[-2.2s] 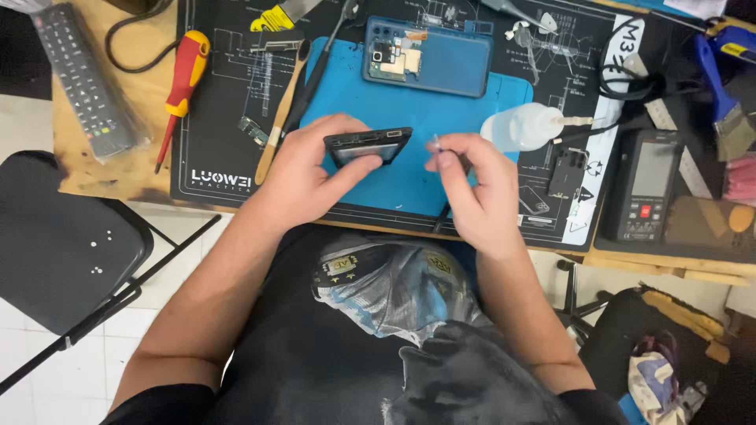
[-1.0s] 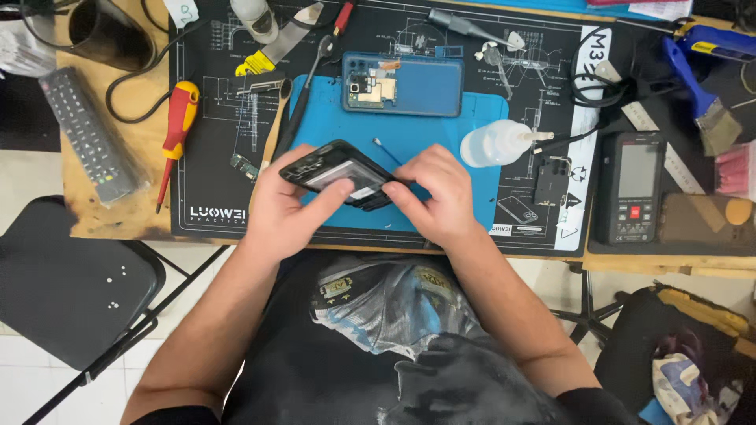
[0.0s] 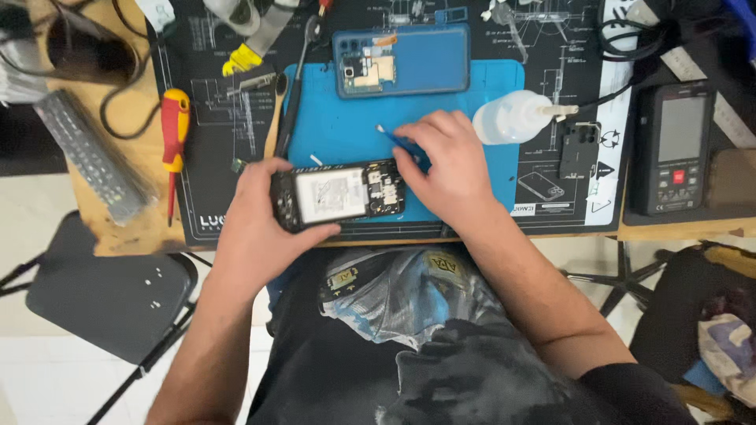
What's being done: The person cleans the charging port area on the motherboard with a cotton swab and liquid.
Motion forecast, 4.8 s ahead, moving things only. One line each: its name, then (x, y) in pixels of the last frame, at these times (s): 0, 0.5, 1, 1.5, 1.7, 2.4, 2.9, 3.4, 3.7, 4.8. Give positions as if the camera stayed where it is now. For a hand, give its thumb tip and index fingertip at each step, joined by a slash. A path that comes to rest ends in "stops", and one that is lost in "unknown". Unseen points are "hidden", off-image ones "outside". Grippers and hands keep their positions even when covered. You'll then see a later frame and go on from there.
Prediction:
opened black smartphone with exposed battery: (338, 194) (330, 186) (380, 165) (393, 154) stops
blue cotton swab: (398, 142) (401, 147) (420, 141) (429, 135) (418, 146) (404, 163) (409, 165) (401, 179) (412, 169) (394, 155)
left hand: (333, 234)/(287, 166) (334, 231)/(283, 176) (376, 203)/(345, 147) (379, 185)/(348, 128) (368, 185)/(338, 130) (347, 170)/(345, 165) (342, 168)/(344, 164) (377, 190)/(360, 143) (386, 187)/(381, 166) (361, 159)/(365, 159)
right hand: (400, 150)/(397, 139) (406, 153)/(406, 151) (423, 150)/(427, 145) (417, 150)/(459, 85) (408, 164)/(447, 95) (392, 178)/(402, 167) (403, 165)/(404, 170) (403, 180)/(401, 184) (404, 173)/(404, 165) (412, 165)/(411, 154)

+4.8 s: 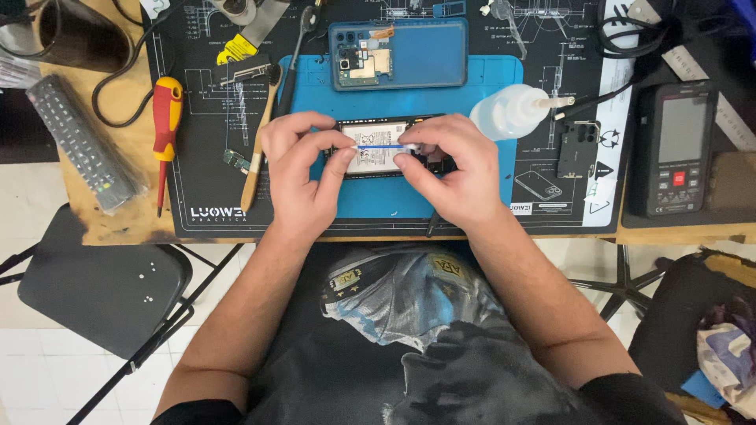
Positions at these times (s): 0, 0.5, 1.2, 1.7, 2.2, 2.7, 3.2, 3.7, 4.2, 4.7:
opened black smartphone with exposed battery: (387, 145) (387, 145) (387, 145) (387, 145) (382, 148) (380, 148) (385, 149) (375, 146) (376, 154) (370, 163)
blue cotton swab: (384, 146) (387, 148) (393, 159) (430, 129) (417, 137) (425, 142) (431, 140) (435, 137) (430, 143) (431, 152)
left hand: (350, 149)/(353, 149) (354, 152)/(356, 154) (377, 167)/(372, 169) (345, 147)/(337, 127) (345, 150)/(338, 128) (334, 148)/(348, 134) (386, 188)/(369, 132) (376, 186)/(356, 137) (365, 172)/(359, 147) (358, 171)/(348, 157)
right hand: (402, 157)/(401, 146) (408, 152)/(403, 147) (397, 162)/(401, 155) (435, 141)/(429, 141) (420, 142)/(410, 134) (417, 145)/(408, 138) (430, 141)/(420, 133) (437, 138)/(429, 132) (427, 142)/(419, 139) (425, 152)/(419, 148)

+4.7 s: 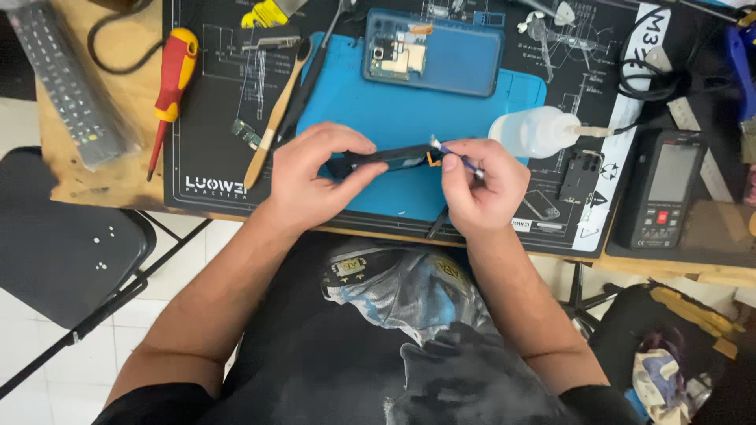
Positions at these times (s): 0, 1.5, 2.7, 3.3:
blue cotton swab: (457, 157) (445, 148) (449, 154) (415, 167)
right hand: (452, 156)/(444, 151) (429, 146)/(435, 146) (437, 151)/(437, 158) (403, 163)/(402, 169)

